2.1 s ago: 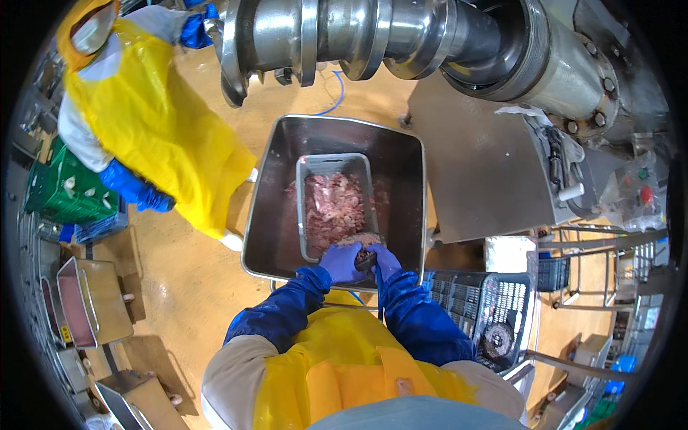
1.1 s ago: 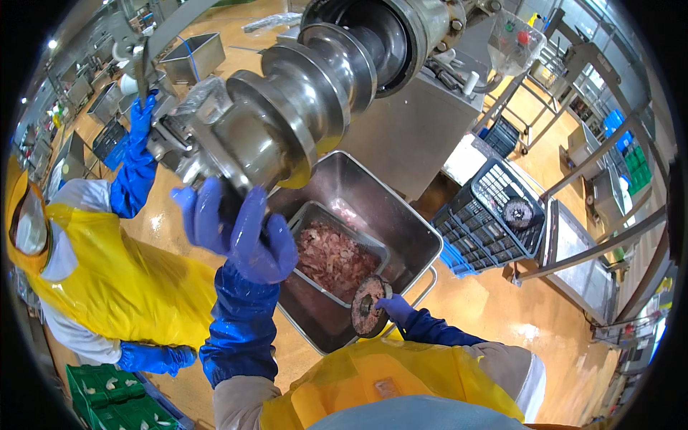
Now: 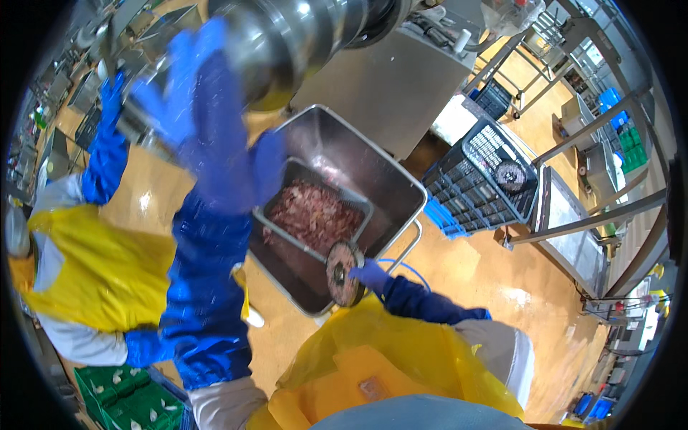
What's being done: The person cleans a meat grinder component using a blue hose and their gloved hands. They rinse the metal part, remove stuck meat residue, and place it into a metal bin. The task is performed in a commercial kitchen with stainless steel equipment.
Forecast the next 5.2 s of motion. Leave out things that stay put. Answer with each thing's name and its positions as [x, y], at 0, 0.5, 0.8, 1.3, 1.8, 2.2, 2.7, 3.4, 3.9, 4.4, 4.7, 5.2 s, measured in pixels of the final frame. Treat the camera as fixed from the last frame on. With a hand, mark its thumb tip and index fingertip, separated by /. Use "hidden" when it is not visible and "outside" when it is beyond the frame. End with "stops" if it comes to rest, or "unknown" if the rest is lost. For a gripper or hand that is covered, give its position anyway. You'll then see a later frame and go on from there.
round perforated metal grinder plate: [345, 273] [352, 244] [353, 247] [336, 223] [333, 231] [338, 225] [338, 226] [339, 226] [341, 224] [333, 220] [341, 218] [340, 221]
thin blue water hose: [406, 269] [396, 286] [408, 281] [387, 207] [426, 232] [433, 235] stops
left hand: [286, 122]/[223, 40] [283, 225]/[255, 208] [326, 254]/[336, 245] [330, 227]/[321, 219] [328, 232]/[322, 224] [332, 226]/[328, 216] [333, 226]/[329, 216] [334, 229]/[328, 217] [333, 219]/[334, 219] [324, 224]/[324, 220] [333, 224]/[330, 215] [334, 227]/[323, 209]
right hand: [348, 270]/[346, 262] [363, 243]/[362, 242] [373, 239]/[366, 238] [385, 211]/[384, 210] [360, 218]/[356, 215] [361, 216]/[357, 213] [360, 210]/[357, 207] [359, 208]/[355, 205] [372, 215]/[368, 212] [360, 214]/[356, 212] [361, 212]/[358, 210] [358, 209]/[355, 206]

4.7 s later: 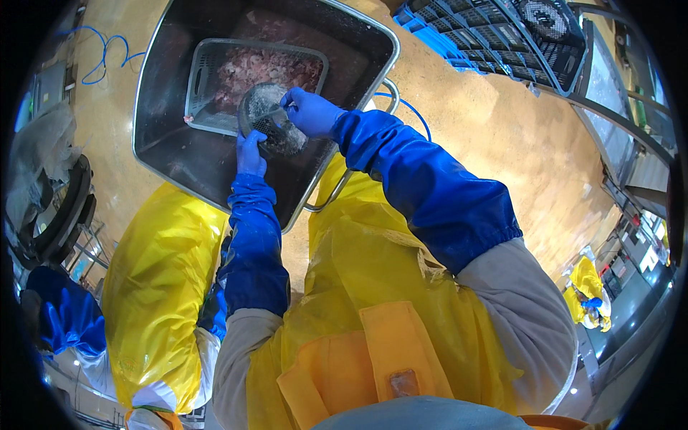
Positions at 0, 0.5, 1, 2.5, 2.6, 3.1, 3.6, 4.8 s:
round perforated metal grinder plate: [271, 118] [273, 120] [273, 124] [271, 129] [272, 128] [276, 130] [273, 128] [281, 136]
thin blue water hose: [414, 110] [415, 111] [415, 111] [407, 108] [407, 107] [420, 94] [422, 97] [413, 108]
left hand: [261, 134]/[256, 119] [264, 138]/[246, 113] [264, 141]/[246, 111] [265, 143]/[257, 119] [265, 142]/[259, 118] [268, 141]/[264, 116] [267, 152]/[260, 123] [273, 146]/[267, 131]
right hand: [289, 107]/[287, 101] [282, 109]/[278, 102] [282, 111]/[279, 104] [275, 101]/[272, 94] [276, 103]/[274, 94] [285, 109]/[278, 98] [305, 99]/[299, 89] [291, 124]/[287, 115]

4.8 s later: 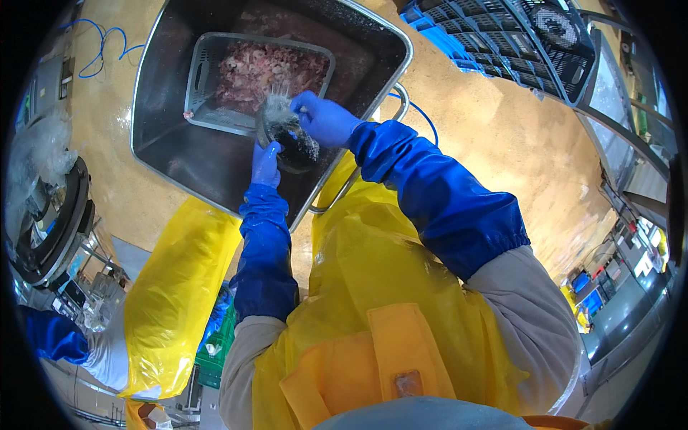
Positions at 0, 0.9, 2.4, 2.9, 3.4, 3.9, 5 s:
thin blue water hose: [424, 113] [420, 108] [413, 112] [412, 112] [436, 117] [442, 112] [423, 116]
left hand: [278, 145]/[271, 129] [265, 146]/[257, 125] [267, 150]/[259, 124] [270, 152]/[262, 125] [270, 152]/[262, 128] [269, 155]/[260, 131] [257, 152]/[253, 136]
right hand: [299, 125]/[294, 115] [282, 123]/[273, 113] [289, 99]/[285, 92] [286, 99]/[282, 91] [294, 127]/[289, 115] [308, 106]/[305, 97] [274, 132]/[266, 122]

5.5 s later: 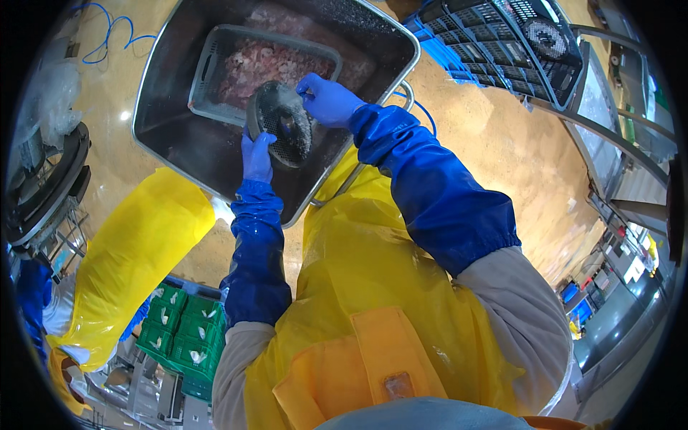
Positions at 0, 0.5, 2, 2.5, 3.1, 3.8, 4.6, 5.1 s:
round perforated metal grinder plate: [279, 123] [271, 121] [293, 122] [268, 124] [263, 124] [267, 128] [269, 130] [269, 135]
thin blue water hose: [424, 110] [438, 115] [388, 127] [366, 153] [363, 151] [360, 148] [357, 146] [281, 140]
left hand: [272, 137]/[262, 115] [263, 132]/[256, 117] [293, 161]/[288, 156] [266, 152]/[260, 144] [262, 153]/[259, 149] stops
right hand: [305, 101]/[303, 91] [328, 119]/[327, 112] [319, 96]/[313, 84] [309, 131]/[306, 115] [302, 121]/[300, 104] [296, 107]/[292, 92] [303, 127]/[301, 114] [284, 148]/[277, 136]

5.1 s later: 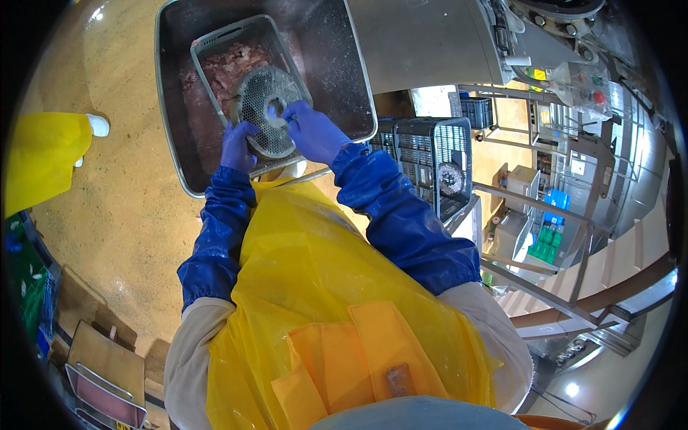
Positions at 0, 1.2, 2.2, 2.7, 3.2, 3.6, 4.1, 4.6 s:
round perforated metal grinder plate: [269, 112] [281, 119] [280, 120] [277, 119] stops
thin blue water hose: [292, 117] [337, 170] [337, 170] [335, 170] [334, 171] [338, 168] [278, 120] [284, 142]
left hand: [252, 123]/[249, 118] [264, 134]/[266, 117] [261, 133]/[262, 119] [258, 135]/[259, 117] [253, 134]/[252, 123] [251, 132]/[251, 130] [253, 133]/[259, 128] [252, 135]/[257, 128]
right hand: [292, 123]/[290, 113] [303, 87]/[307, 78] [321, 92]/[320, 86] [321, 92]/[320, 86] [317, 104]/[313, 99] [318, 105]/[316, 100] [282, 146]/[280, 135] [290, 156]/[288, 146]

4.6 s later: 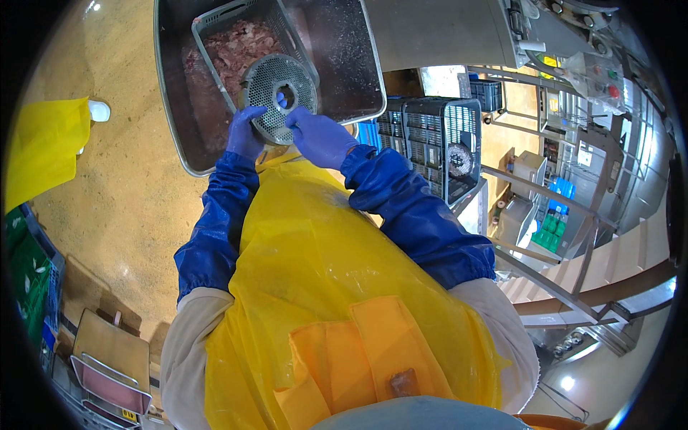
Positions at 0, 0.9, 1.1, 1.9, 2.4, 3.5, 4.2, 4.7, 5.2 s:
round perforated metal grinder plate: [279, 98] [274, 97] [275, 97] [277, 100] [278, 98] [280, 99] [289, 105] [288, 106] [292, 110]
thin blue water hose: [290, 118] [344, 160] [337, 146] [340, 152] [341, 152] [340, 152] [344, 152] [332, 143] [337, 136]
left hand: [257, 111]/[262, 104] [247, 110]/[253, 106] [247, 111]/[252, 107] [248, 113]/[255, 109] [251, 113]/[255, 110] [253, 118]/[258, 115] [265, 118]/[268, 102] [269, 117]/[274, 99] [274, 117]/[279, 101]
right hand: [297, 132]/[294, 122] [326, 115]/[328, 106] [329, 104]/[331, 97] [333, 96]/[334, 87] [325, 110]/[325, 102] [331, 81]/[333, 73] [325, 66]/[328, 59] [299, 71]/[298, 61] [297, 74]/[294, 66]

